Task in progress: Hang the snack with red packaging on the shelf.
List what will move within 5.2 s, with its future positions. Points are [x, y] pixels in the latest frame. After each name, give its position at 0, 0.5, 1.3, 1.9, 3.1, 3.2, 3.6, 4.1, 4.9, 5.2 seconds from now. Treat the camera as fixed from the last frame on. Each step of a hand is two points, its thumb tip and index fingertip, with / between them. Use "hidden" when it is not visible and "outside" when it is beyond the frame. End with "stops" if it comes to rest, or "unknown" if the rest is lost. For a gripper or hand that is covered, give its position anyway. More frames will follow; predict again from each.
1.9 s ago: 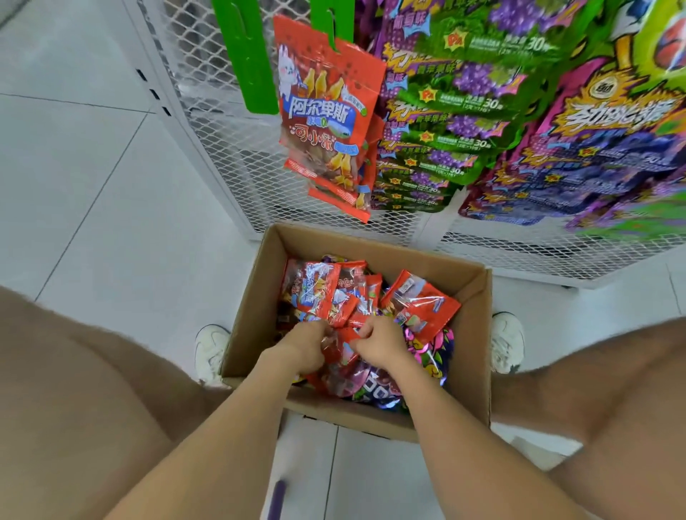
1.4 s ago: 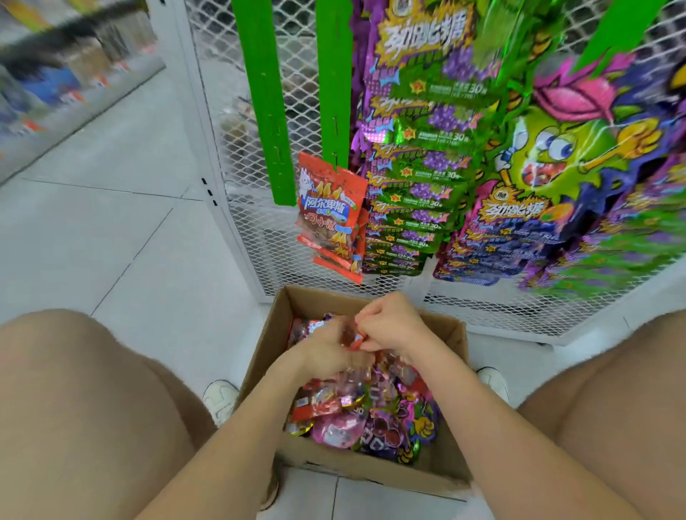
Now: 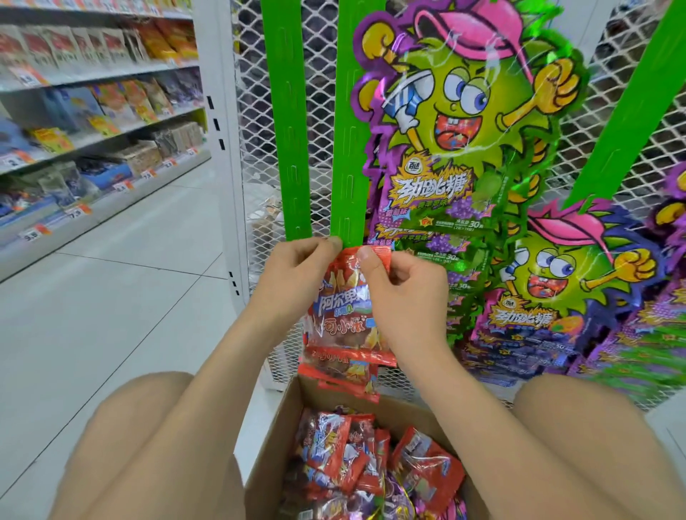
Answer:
red candy packet: [348, 306] [337, 320] [340, 330] [350, 304] [350, 277] stops
red candy packet: hidden hidden hidden hidden hidden hidden [363, 490] [394, 369] [373, 320] [381, 321]
left hand: [339, 237]/[342, 267] [331, 240]/[316, 286] [345, 280]/[338, 285] [339, 289]/[337, 254] outside/[338, 479] [333, 513]/[341, 481] [347, 465]/[362, 465] [357, 366]/[353, 361] [336, 225]/[337, 204] [348, 211]/[350, 210]
right hand: [366, 246]/[369, 283] [356, 272]/[366, 308] [355, 283]/[363, 296] [373, 301]/[395, 277] [426, 478]/[425, 478] [421, 478]/[426, 481] [405, 491]/[403, 453] [425, 360]/[432, 367] [389, 291]/[388, 294] [384, 290]/[384, 293]

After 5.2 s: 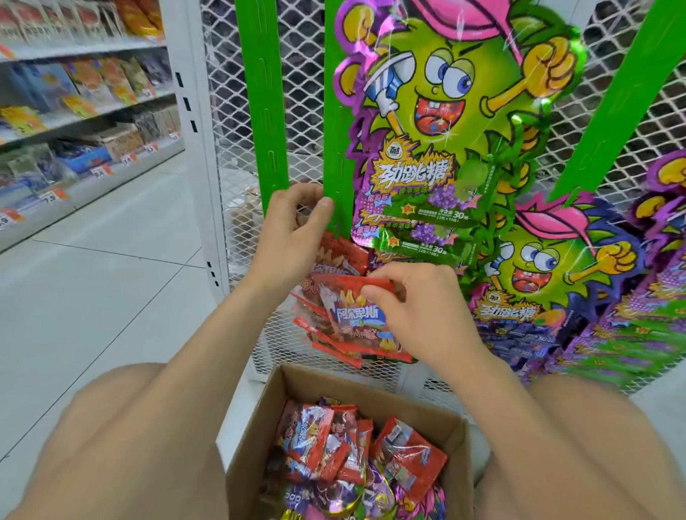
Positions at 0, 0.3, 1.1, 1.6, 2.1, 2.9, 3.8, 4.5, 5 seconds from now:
red candy packet: [359, 314] [336, 288] [330, 275] [322, 278] [324, 289] [318, 262] stops
red candy packet: [408, 458] [408, 458] [408, 458] [408, 458] [408, 458] [408, 458] [398, 455] [345, 373] [359, 223]
left hand: [327, 200]/[329, 199] [311, 180]/[318, 220] [312, 189]/[328, 236] [315, 226]/[325, 230] [316, 236]/[317, 240] [324, 272]/[294, 236] [342, 471]/[340, 476] [331, 373]/[339, 369] [319, 201]/[317, 148]
right hand: [363, 282]/[363, 286] [351, 251]/[354, 262] [354, 213]/[364, 259] [347, 218]/[348, 246] [357, 232]/[359, 269] [370, 311]/[383, 334] [417, 467]/[416, 433] [351, 376]/[361, 373] [364, 182]/[381, 184]

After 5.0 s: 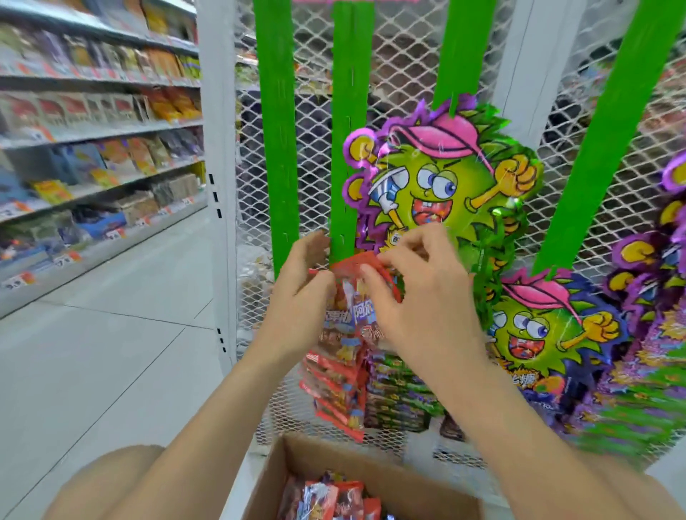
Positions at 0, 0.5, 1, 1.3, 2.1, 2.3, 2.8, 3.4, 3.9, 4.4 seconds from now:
red candy packet: [364, 300] [362, 319] [347, 306] [334, 289] [330, 306] [334, 313] [332, 287] stops
red candy packet: [316, 502] [316, 502] [316, 502] [316, 502] [316, 502] [316, 502] [316, 502] [320, 500] [320, 514] outside
left hand: [329, 281]/[326, 234] [320, 247]/[321, 262] [314, 246]/[311, 244] [316, 225]/[332, 255] [325, 257]/[326, 260] [325, 271]/[322, 261] [316, 338]/[286, 324] outside/[312, 506] outside outside
right hand: [368, 267]/[383, 268] [369, 283]/[379, 280] [346, 270]/[346, 269] [348, 239]/[352, 265] [351, 259]/[357, 286] [345, 273]/[371, 309] [356, 380]/[379, 398] outside outside outside

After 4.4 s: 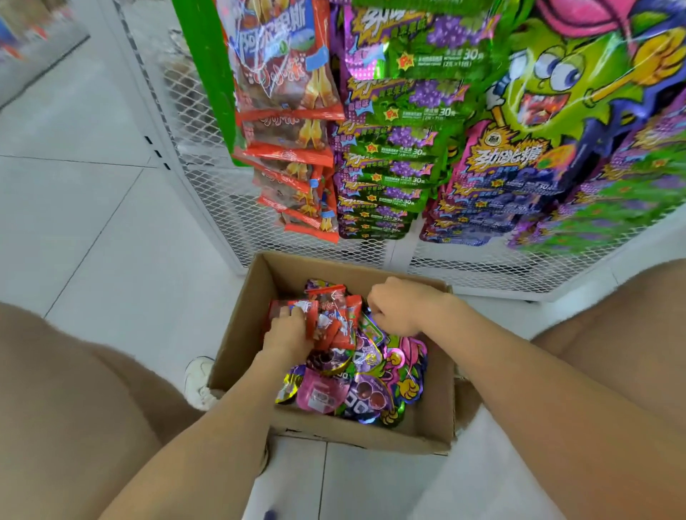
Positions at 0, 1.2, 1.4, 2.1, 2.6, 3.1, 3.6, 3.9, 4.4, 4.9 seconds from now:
red candy packet: [295, 317] [341, 255] [329, 169] outside outside [279, 70] outside [277, 27] [270, 40] [270, 40]
red candy packet: [326, 330] [326, 330] [326, 330] [326, 330] [326, 330] [326, 330] [326, 330] [326, 330] [326, 330] [310, 322]
left hand: [307, 339]/[297, 321] [325, 218]/[332, 215] [302, 105]/[309, 94] outside outside outside outside outside [238, 12]/outside [333, 320]/[329, 305]
right hand: [381, 310]/[388, 316] [358, 223]/[369, 235] [348, 107]/[347, 119] outside outside outside outside outside outside [367, 298]/[378, 301]

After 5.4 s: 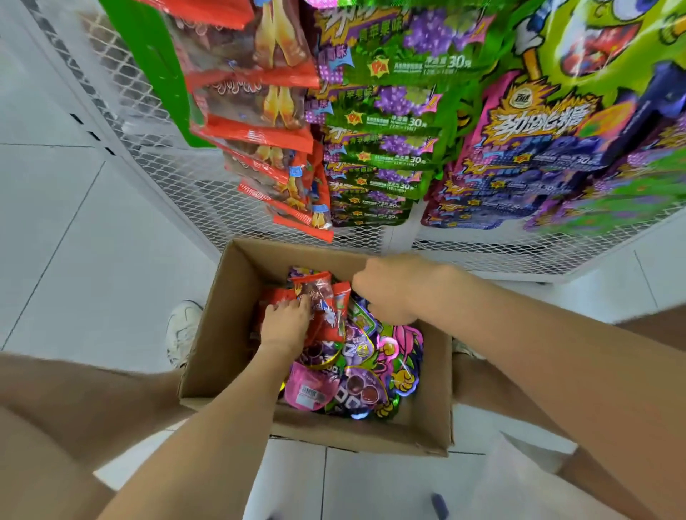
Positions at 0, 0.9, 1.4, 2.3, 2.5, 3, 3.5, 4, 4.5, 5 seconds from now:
red candy packet: [289, 316] [274, 186] hidden hidden hidden hidden hidden hidden hidden hidden
red candy packet: [318, 300] [318, 300] [318, 300] [318, 300] [318, 300] [318, 300] [318, 300] [329, 301] [320, 317] [227, 243]
left hand: [299, 327]/[304, 299] [262, 121]/[255, 126] unknown
right hand: [376, 294]/[376, 294] [327, 154]/[338, 168] unknown

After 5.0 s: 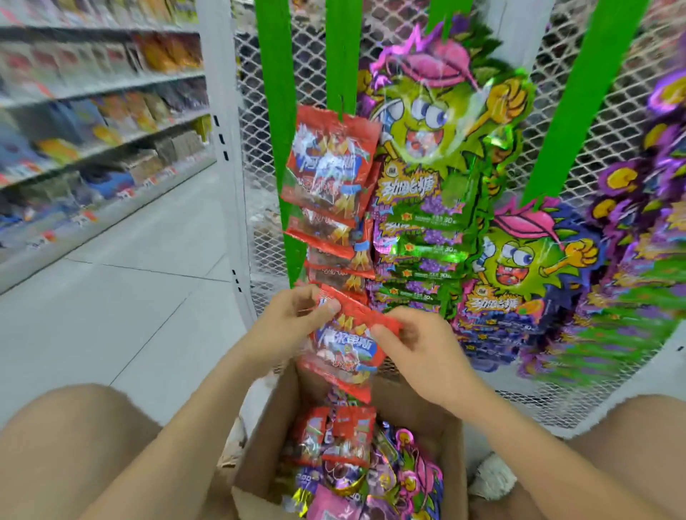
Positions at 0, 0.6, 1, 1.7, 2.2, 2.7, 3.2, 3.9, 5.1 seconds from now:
red candy packet: [346, 343] [352, 86] [342, 68] [335, 119] [341, 126] [347, 126] [341, 129] [339, 121] hidden
red candy packet: [350, 434] [350, 434] [350, 434] [350, 434] [350, 434] [350, 434] [350, 434] [350, 434] [372, 425]
left hand: [341, 300]/[326, 318] [327, 71]/[329, 51] [332, 18]/[338, 52] [329, 33]/[343, 69] [329, 68]/[327, 67] [336, 72]/[329, 77] [330, 74]/[328, 78] [316, 195]/[310, 178] [359, 420]/[361, 422]
right hand: [373, 326]/[379, 343] [382, 35]/[377, 41] [370, 5]/outside [376, 74]/[386, 65] [368, 72]/[386, 52] [378, 83]/[393, 58] [372, 84]/[391, 62] [355, 273]/[343, 271] [412, 412]/[394, 382]

